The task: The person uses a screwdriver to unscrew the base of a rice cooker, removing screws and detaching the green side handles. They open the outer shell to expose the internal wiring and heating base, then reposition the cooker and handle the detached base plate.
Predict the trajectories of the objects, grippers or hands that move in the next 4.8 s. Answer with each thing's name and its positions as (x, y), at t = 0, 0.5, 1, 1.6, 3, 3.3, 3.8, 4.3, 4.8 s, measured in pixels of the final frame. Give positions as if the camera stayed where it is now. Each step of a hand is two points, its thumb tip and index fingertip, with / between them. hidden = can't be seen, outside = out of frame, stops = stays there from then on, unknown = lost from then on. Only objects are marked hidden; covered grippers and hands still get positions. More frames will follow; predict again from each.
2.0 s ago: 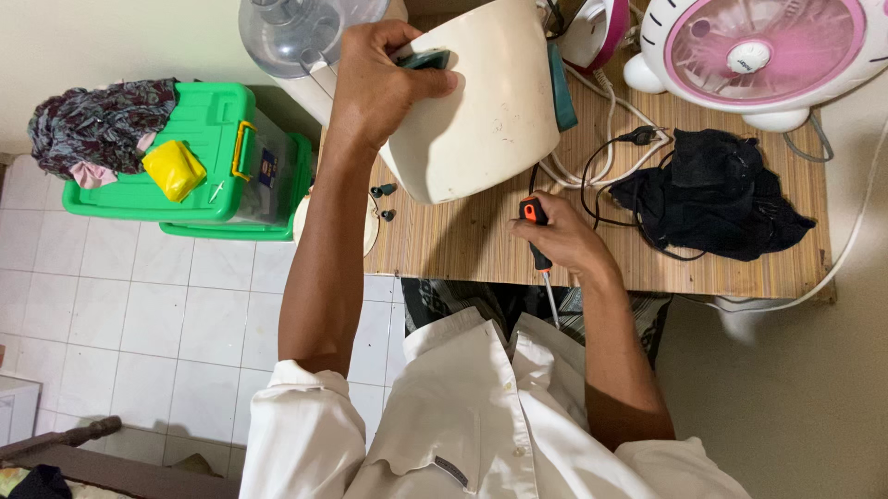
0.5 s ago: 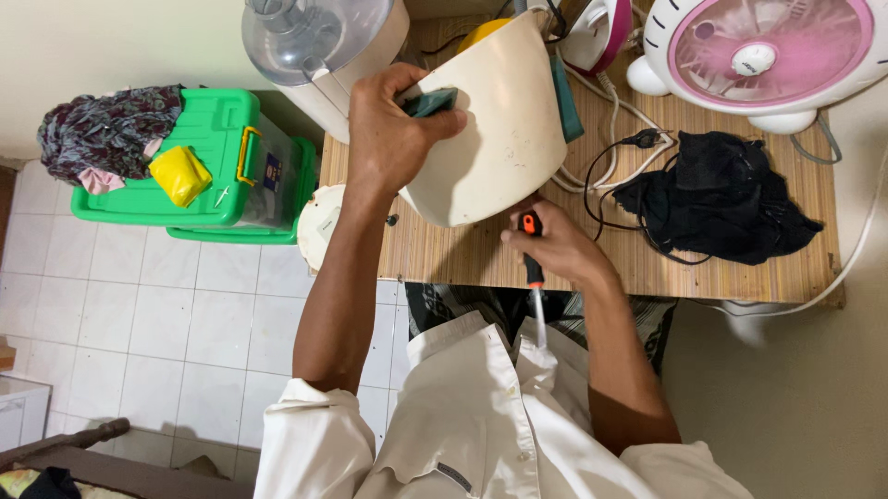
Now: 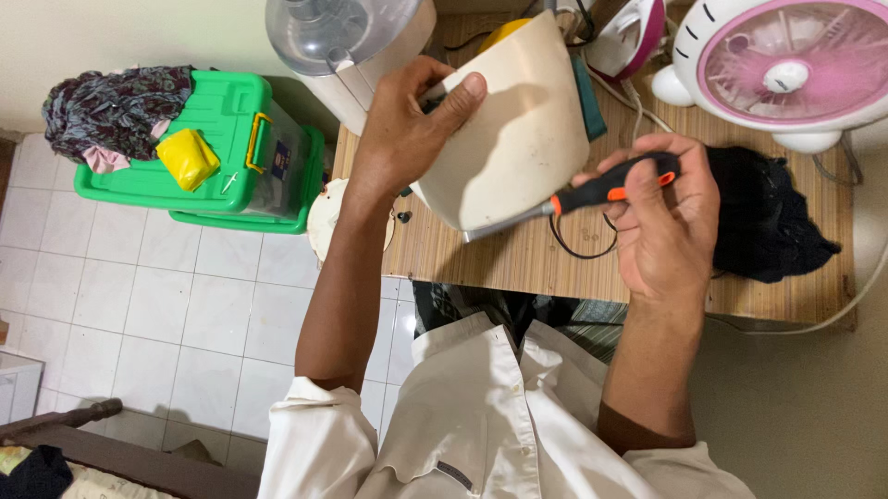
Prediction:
cream rice cooker shell with green handles: (499, 128) (501, 126) (513, 132) (517, 124) (522, 122) (518, 118) (520, 121) (520, 122) (516, 131)
black and orange screwdriver: (583, 197) (593, 115) (600, 115) (599, 116) (552, 125) (544, 125) (522, 144) (544, 157) (556, 151)
left hand: (482, 83)/(463, 92) (450, 41)/(468, 75) (472, 151)/(488, 70) (501, 139)/(502, 59) (542, 118)/(522, 76) (531, 116)/(511, 78) (521, 124)/(500, 86) (519, 139)/(499, 104) (515, 147)/(492, 112)
right hand: (638, 167)/(644, 149) (613, 123)/(687, 97) (617, 108)/(690, 81) (602, 123)/(689, 95) (525, 129)/(585, 95) (532, 168)/(551, 125) (511, 211)/(522, 149) (502, 214)/(574, 128) (520, 170)/(581, 123)

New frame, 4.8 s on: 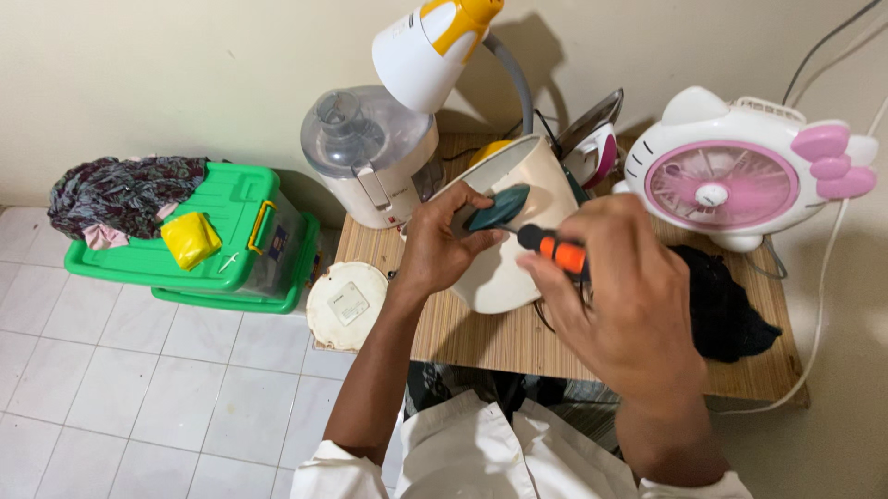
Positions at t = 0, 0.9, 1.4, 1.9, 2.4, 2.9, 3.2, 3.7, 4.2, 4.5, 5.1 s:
black and orange screwdriver: (544, 244) (544, 260) (586, 241) (546, 279) (517, 261) (515, 260) (520, 258) (537, 259) (543, 256) stops
left hand: (502, 238)/(482, 209) (499, 226)/(480, 195) (489, 219)/(468, 191) (493, 225)/(472, 191) (471, 229)/(471, 182) (474, 223)/(485, 204) (478, 219)/(488, 191) (495, 207)/(514, 194) (506, 197)/(524, 183) (508, 195)/(527, 185) (500, 196)/(518, 189)
right hand: (514, 258)/(563, 223) (535, 281)/(552, 264) (586, 250)/(623, 239) (524, 221)/(542, 230) (486, 207)/(516, 219) (487, 205)/(522, 214) (490, 206)/(525, 212) (512, 201)/(549, 212) (518, 197)/(548, 210) stops

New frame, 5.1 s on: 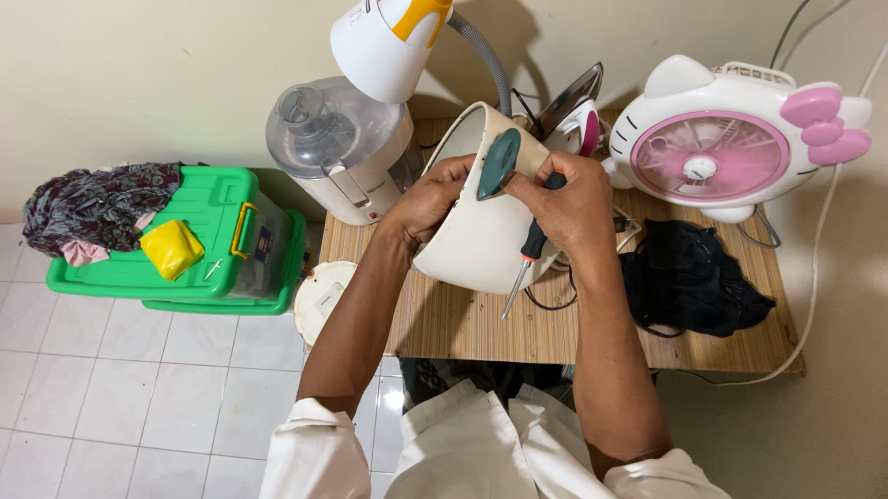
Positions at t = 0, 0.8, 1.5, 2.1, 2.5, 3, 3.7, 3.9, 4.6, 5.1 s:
black and orange screwdriver: (534, 241) (532, 241) (531, 242) (530, 241) (541, 241) (535, 244) (510, 243) (514, 246) (523, 233) (511, 228)
left hand: (484, 181)/(503, 173) (483, 173)/(504, 177) (482, 171)/(501, 175) (481, 175)/(496, 156) (392, 180)/(398, 184) (415, 278)/(421, 257) (478, 187)/(458, 145) (466, 188)/(448, 147) (480, 202)/(464, 156) (473, 204)/(461, 160)
right hand: (503, 182)/(537, 196) (503, 181)/(535, 197) (498, 180)/(532, 195) (497, 180)/(528, 195) (514, 178)/(541, 194) (502, 178)/(537, 194) (486, 177)/(516, 185) (490, 171)/(514, 192) (487, 193)/(493, 181) (492, 184)/(500, 185)

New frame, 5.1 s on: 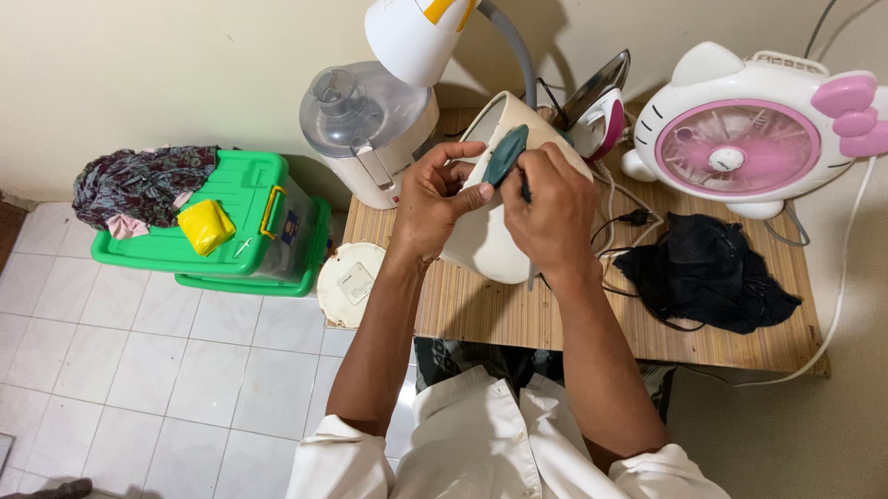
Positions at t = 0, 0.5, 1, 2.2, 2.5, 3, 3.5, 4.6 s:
black and orange screwdriver: (530, 215) (534, 253) hidden (550, 298) (568, 243) (604, 198) (607, 195) (610, 184)
left hand: (493, 190)/(484, 148) (478, 186)/(476, 143) (452, 168)/(451, 123) (476, 157)/(477, 127) (482, 183)/(486, 147) (468, 189)/(475, 128) (479, 203)/(498, 137) (521, 203)/(535, 145)
right hand: (513, 171)/(521, 172) (524, 177)/(519, 187) (442, 314)/(448, 317) (576, 225)/(571, 240) (611, 228)/(624, 216) (619, 208)/(671, 210) (617, 199)/(669, 198) (573, 186)/(657, 166)

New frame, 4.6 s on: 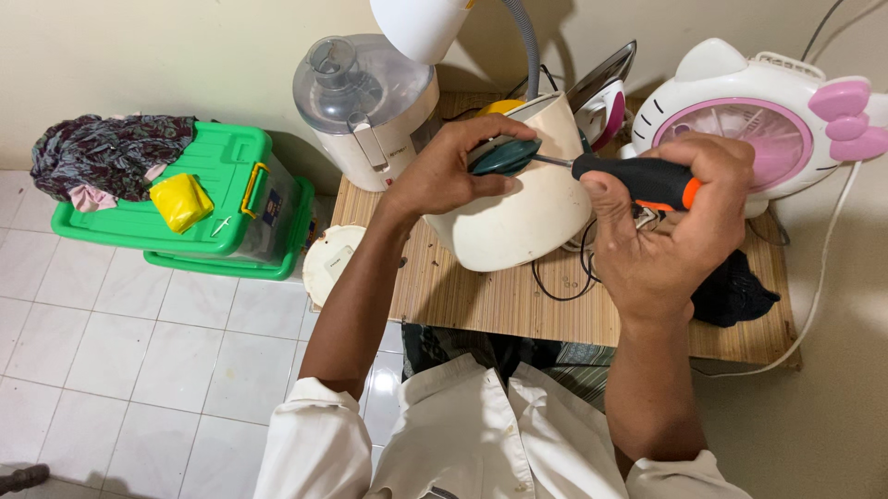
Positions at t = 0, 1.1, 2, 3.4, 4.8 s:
black and orange screwdriver: (615, 176) (572, 170) (584, 166) (641, 164) hidden
left hand: (517, 192)/(534, 135) (522, 157)/(502, 136) (513, 167)/(508, 133) (514, 122)/(525, 114) (516, 195)/(526, 183)
right hand: (578, 177)/(661, 161) (537, 171)/(599, 116) (555, 198)/(582, 163) (628, 154)/(672, 136) (562, 277)/(568, 247)

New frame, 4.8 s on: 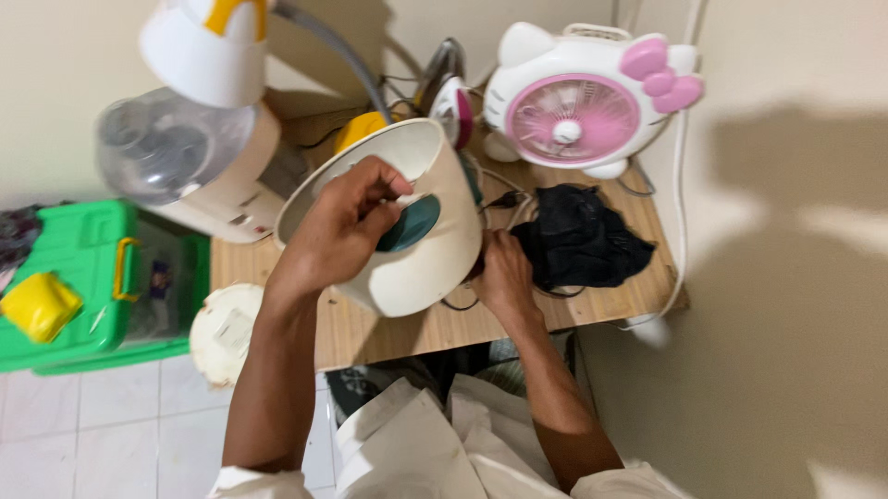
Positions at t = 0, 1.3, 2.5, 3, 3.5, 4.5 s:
left hand: (397, 211)/(402, 198) (434, 253)/(443, 235) (441, 263)/(450, 248) (440, 266)/(451, 252) (442, 262)/(449, 249) (406, 187)/(406, 175)
right hand: (484, 267)/(481, 238) (581, 42)/(586, 43) (563, 57)/(594, 69) (582, 55)/(569, 66) (596, 49)/(561, 61) (433, 208)/(447, 205)

